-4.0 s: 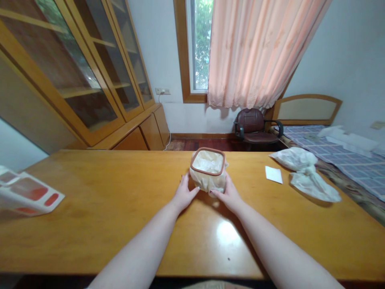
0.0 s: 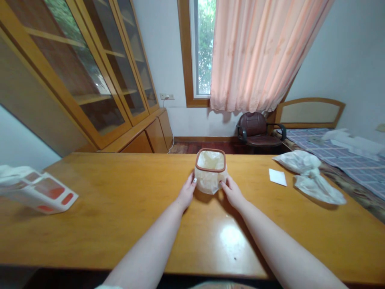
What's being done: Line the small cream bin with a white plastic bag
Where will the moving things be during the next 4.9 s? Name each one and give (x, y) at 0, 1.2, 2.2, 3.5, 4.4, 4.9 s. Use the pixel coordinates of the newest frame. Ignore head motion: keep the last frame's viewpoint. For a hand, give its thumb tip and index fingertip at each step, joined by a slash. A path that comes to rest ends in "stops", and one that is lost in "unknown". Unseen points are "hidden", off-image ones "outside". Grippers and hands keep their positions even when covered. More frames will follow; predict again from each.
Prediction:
small cream bin: (210, 173) (208, 174) (203, 179) (204, 181) (204, 178) (206, 177)
white plastic bag: (210, 173) (208, 177) (205, 183) (205, 184) (205, 181) (206, 179)
brown bin rim ring: (211, 161) (208, 160) (201, 165) (203, 165) (202, 166) (206, 165)
left hand: (197, 179)/(197, 172) (198, 183)/(194, 169) (188, 180)/(188, 169) (194, 184)/(196, 171) (202, 188)/(193, 170) (204, 189)/(191, 170)
right hand: (219, 181)/(218, 173) (201, 172)/(201, 172) (203, 170)/(200, 171) (198, 174)/(200, 175) (212, 166)/(208, 156) (213, 173)/(216, 156)

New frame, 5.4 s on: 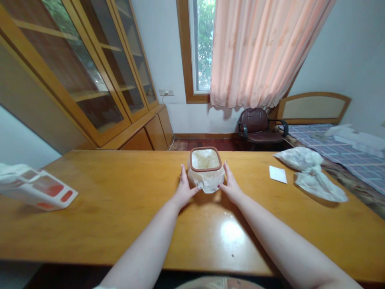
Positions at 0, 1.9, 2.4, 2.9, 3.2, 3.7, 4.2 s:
small cream bin: (205, 170) (222, 169) (222, 166) (222, 165) (229, 172) (352, 216) (365, 215)
white plastic bag: (206, 173) (222, 169) (220, 168) (220, 164) (226, 173) (352, 219) (365, 219)
brown bin rim ring: (205, 159) (223, 159) (222, 155) (223, 156) (232, 164) (373, 206) outside
left hand: (201, 187)/(185, 164) (220, 187)/(217, 171) (215, 184)/(216, 175) unknown

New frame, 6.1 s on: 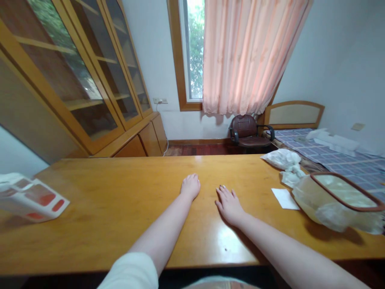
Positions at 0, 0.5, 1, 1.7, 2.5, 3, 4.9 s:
small cream bin: (334, 201) (334, 201) (334, 201) (334, 201) (301, 187) (282, 179) (199, 171)
white plastic bag: (334, 205) (334, 205) (334, 205) (334, 205) (300, 189) (281, 181) (198, 168)
brown bin rim ring: (346, 191) (346, 191) (346, 191) (346, 191) (311, 179) (290, 171) (199, 161)
left hand: (198, 181)/(199, 176) (201, 179)/(190, 169) stops
right hand: (217, 201)/(217, 190) (203, 178)/(209, 166) (203, 177)/(208, 169) (205, 177)/(207, 171) unknown

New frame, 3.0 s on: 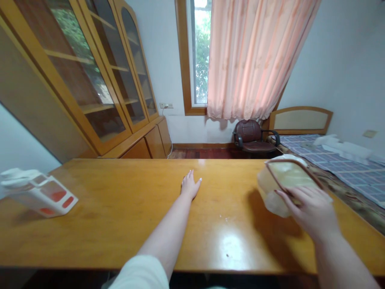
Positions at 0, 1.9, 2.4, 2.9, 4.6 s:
small cream bin: (286, 185) (201, 172) (204, 178) (207, 177) hidden
white plastic bag: (285, 186) (202, 171) (206, 179) (211, 179) hidden
brown bin rim ring: (294, 177) (202, 163) (205, 161) (208, 166) hidden
right hand: (278, 193)/(282, 194) (200, 175)/(199, 175) (202, 166)/(201, 166) (212, 163)/(212, 165) unknown

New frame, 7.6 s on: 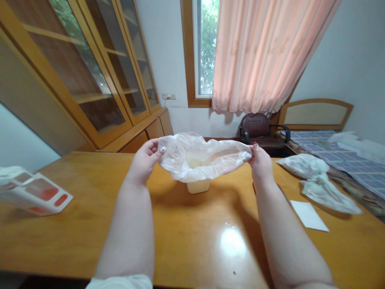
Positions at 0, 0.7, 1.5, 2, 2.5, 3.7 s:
white plastic bag: (202, 157) (200, 166) (201, 167) (204, 166) (205, 166) (212, 155)
left hand: (168, 151)/(167, 141) (184, 160)/(183, 149) (173, 161)/(176, 158) (161, 157)/(164, 147) (161, 159)/(171, 147) (160, 151)/(160, 148)
right hand: (252, 145)/(244, 148) (222, 161)/(219, 159) (230, 163)/(230, 158) (249, 154)/(247, 149) (250, 152)/(253, 151) (268, 147)/(266, 147)

